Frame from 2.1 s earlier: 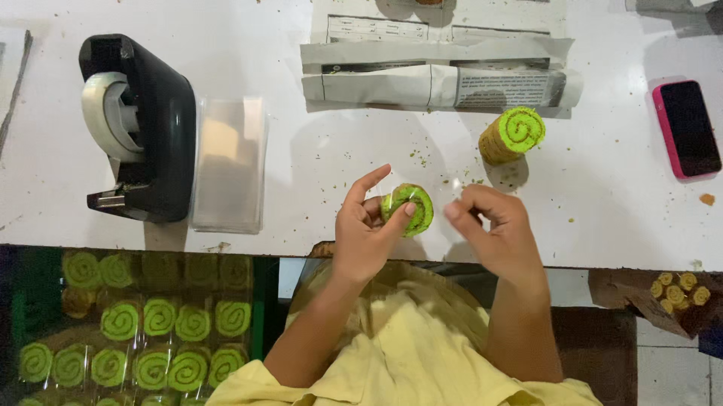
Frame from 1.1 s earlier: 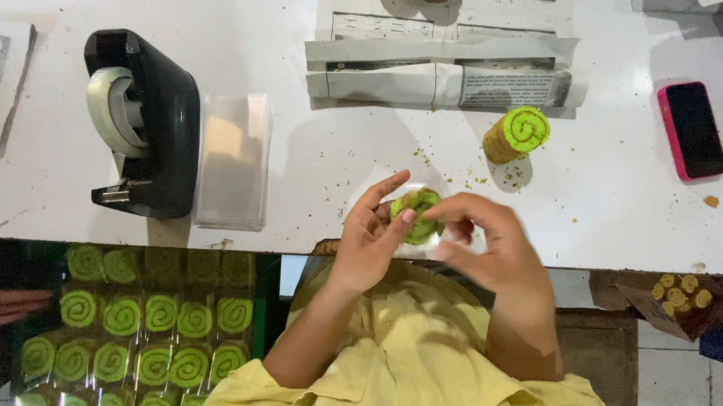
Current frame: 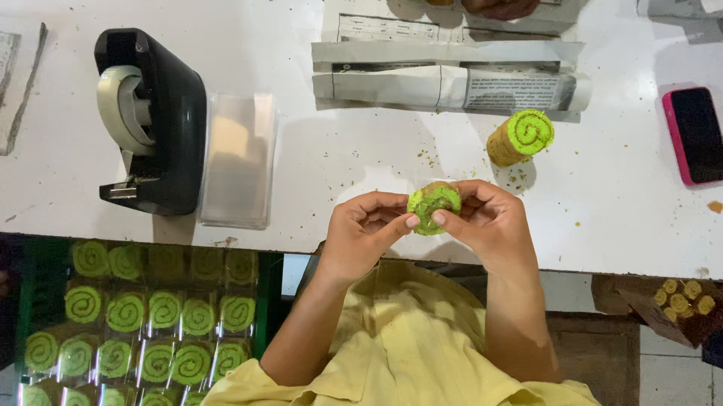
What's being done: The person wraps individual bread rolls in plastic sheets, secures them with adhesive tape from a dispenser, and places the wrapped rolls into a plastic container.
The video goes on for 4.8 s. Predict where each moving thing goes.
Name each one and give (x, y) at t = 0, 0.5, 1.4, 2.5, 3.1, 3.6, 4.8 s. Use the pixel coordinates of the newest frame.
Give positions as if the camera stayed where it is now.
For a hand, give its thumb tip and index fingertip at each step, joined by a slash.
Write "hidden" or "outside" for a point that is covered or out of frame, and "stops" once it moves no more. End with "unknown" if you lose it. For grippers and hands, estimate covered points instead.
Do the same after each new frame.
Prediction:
green swirl cake slice in clear plastic: (434, 209) (412, 205) (389, 198) (412, 206) (420, 220) (431, 235) (434, 162)
left hand: (415, 218)/(411, 201) (396, 218)/(390, 202) (122, 184)/(127, 177) (214, 261)/(225, 251) (403, 237)/(384, 149) (404, 252)/(387, 172) (343, 198)/(341, 157)
right hand: (433, 214)/(443, 194) (409, 210)/(419, 192) (385, 205)/(396, 188) (409, 211)/(420, 193) (420, 228)/(430, 208) (432, 244)/(441, 222) (444, 171)/(448, 143)

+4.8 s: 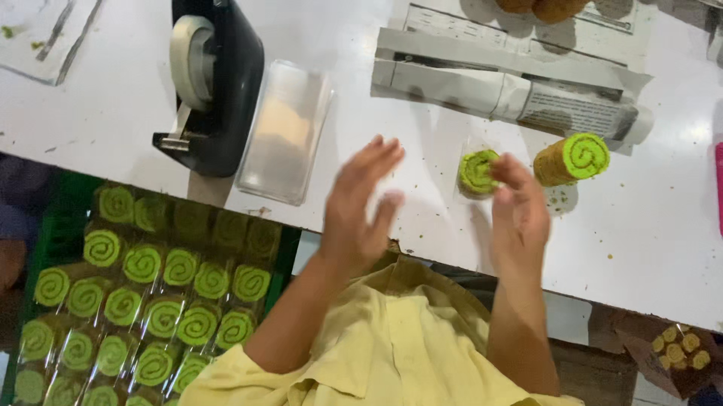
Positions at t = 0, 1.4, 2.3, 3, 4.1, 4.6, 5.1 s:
green swirl cake slice: (584, 157) (584, 157) (605, 147) (488, 199) (461, 209) (456, 215) (454, 219)
clear plastic sheet: hidden (288, 135) (429, 203) (454, 216) (462, 212) (460, 218) (466, 224)
left hand: (397, 192)/(402, 151) (290, 149)/(305, 120) (427, 178)/(458, 167) (444, 201)/(471, 180) (445, 206)/(453, 180) (463, 212)/(460, 195) (464, 217)/(462, 205)
right hand: (499, 183)/(503, 156) outside/(608, 215) (598, 163)/(597, 130) (475, 234)/(508, 178) (493, 229)/(497, 214) (467, 226)/(487, 222) (508, 225)/(501, 245)

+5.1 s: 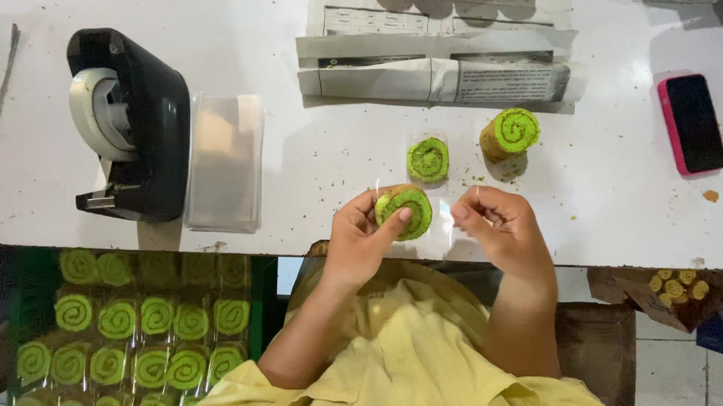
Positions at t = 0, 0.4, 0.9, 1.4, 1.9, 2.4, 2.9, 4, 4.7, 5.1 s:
green swirl cake slice: (403, 212) (413, 215) (411, 221) (413, 222) (422, 214) (345, 222) (342, 210) (373, 203) (370, 220) (380, 231)
clear plastic sheet: (416, 214) (413, 216) (413, 226) (413, 223) (421, 215) (340, 225) (335, 212) (368, 205) (366, 222) (377, 234)
left hand: (411, 209)/(409, 195) (424, 223)/(417, 196) (416, 223)/(416, 198) (422, 227)/(421, 195) (402, 223)/(402, 208) (88, 171)/(89, 173) (96, 189)/(105, 190) (110, 213)/(120, 217) (284, 265)/(288, 251) (363, 247)/(370, 244)
right hand: (456, 207)/(455, 227) (426, 227)/(438, 244) (455, 248)/(434, 236) (421, 230)/(423, 204) (424, 220)/(434, 203) (370, 219)/(378, 203) (364, 209)/(375, 187) (397, 200)/(409, 182) (390, 216)/(402, 195) (396, 225)/(407, 211)

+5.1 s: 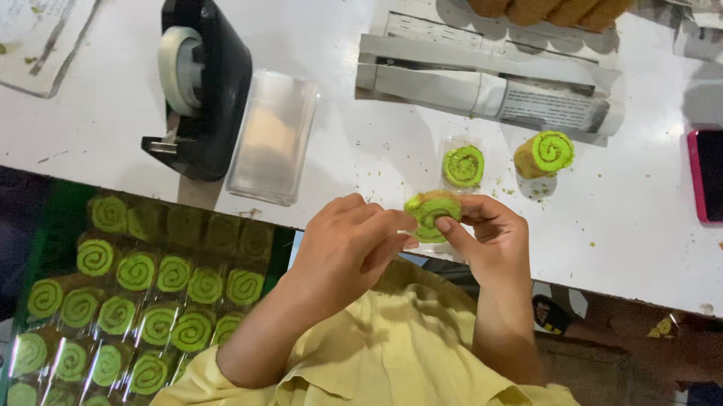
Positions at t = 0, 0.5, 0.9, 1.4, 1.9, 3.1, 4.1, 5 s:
green swirl cake slice: (433, 215) (440, 216) (445, 218) (452, 223) (481, 169) (469, 162) stops
clear plastic sheet: (433, 217) (440, 218) (445, 220) (452, 225) (479, 171) (469, 161) stops
clear plastic sheet: hidden hidden hidden hidden hidden hidden (279, 132) (349, 169)
left hand: (405, 234)/(414, 231) (424, 242)/(428, 183) (432, 239)/(409, 158) (440, 231)/(421, 156) (334, 163)/(311, 129) (381, 160)/(412, 141) (297, 139)/(291, 118) (345, 168)/(358, 149)
right hand: (431, 222)/(444, 211) (445, 225)/(453, 205) (451, 224)/(456, 206) (453, 236)/(466, 229) (484, 168)/(497, 160) (578, 165)/(591, 136) (578, 235)/(563, 217) (547, 190)/(552, 134)

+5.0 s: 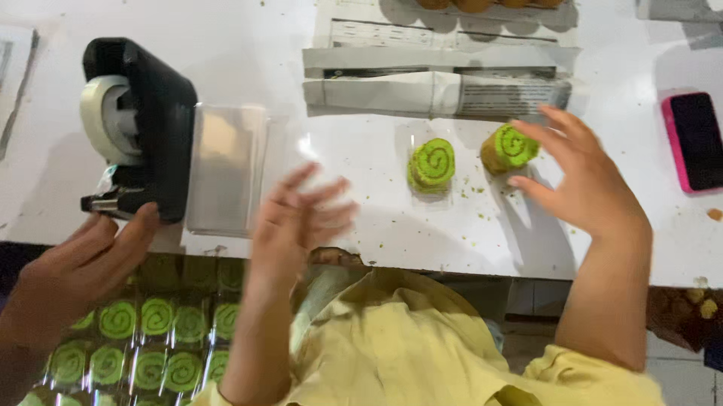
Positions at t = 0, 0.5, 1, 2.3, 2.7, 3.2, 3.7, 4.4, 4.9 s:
green swirl cake slice: (515, 144) (519, 142) (483, 198) (420, 232) (421, 239) (423, 256) (427, 252) (421, 253) (422, 233)
clear plastic sheet: (307, 192) (375, 228) (406, 222) (421, 222) (421, 239) (431, 255) (427, 251) (425, 253) (422, 233)
left hand: (301, 192)/(315, 168) (369, 211)/(388, 196) (399, 205)/(418, 185) (381, 217)/(419, 207) (410, 248)/(417, 208) (413, 251)/(426, 225) (413, 250)/(424, 218) (419, 259)/(420, 207) (404, 257)/(393, 208)
right hand: (516, 182)/(513, 124) (519, 158)/(502, 131) (471, 221)/(472, 178) (437, 261)/(444, 257) (435, 243)/(485, 207) (445, 242)/(440, 236) (409, 282)/(419, 254) (458, 275)/(464, 212) (432, 248)/(434, 231)

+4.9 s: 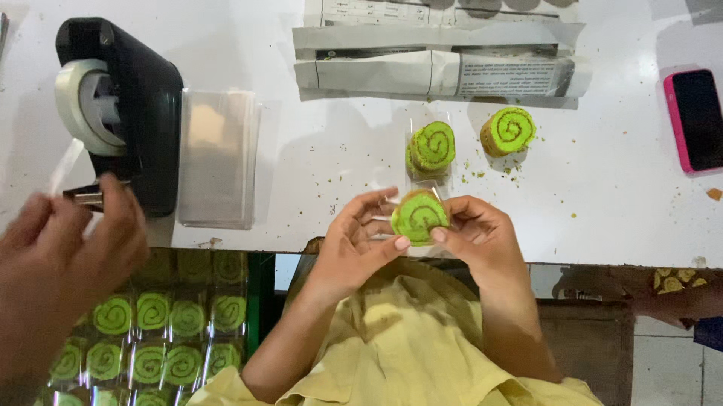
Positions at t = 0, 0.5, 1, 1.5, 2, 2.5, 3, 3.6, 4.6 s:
green swirl cake slice: (420, 218) (414, 220) (398, 223) (341, 221) (362, 211) (372, 209) (377, 208) (365, 222) (450, 203)
clear plastic sheet: (420, 218) (414, 222) (398, 225) (341, 221) (361, 209) (372, 208) (377, 208) (365, 222) (448, 209)
left hand: (403, 242)/(390, 193) (411, 237)/(401, 213) (392, 233)/(388, 209) (71, 181)/(55, 176) (84, 181)/(87, 177) (95, 225)/(107, 223) (100, 222)/(115, 218) (323, 275)/(319, 220) (364, 222)/(342, 156)
right hand: (430, 233)/(433, 215) (420, 240)/(433, 221) (402, 238)/(405, 221) (341, 230)/(346, 217) (357, 221)/(365, 201) (369, 220)/(375, 198) (386, 220)/(383, 193) (382, 226)/(385, 210) (463, 218)/(455, 198)

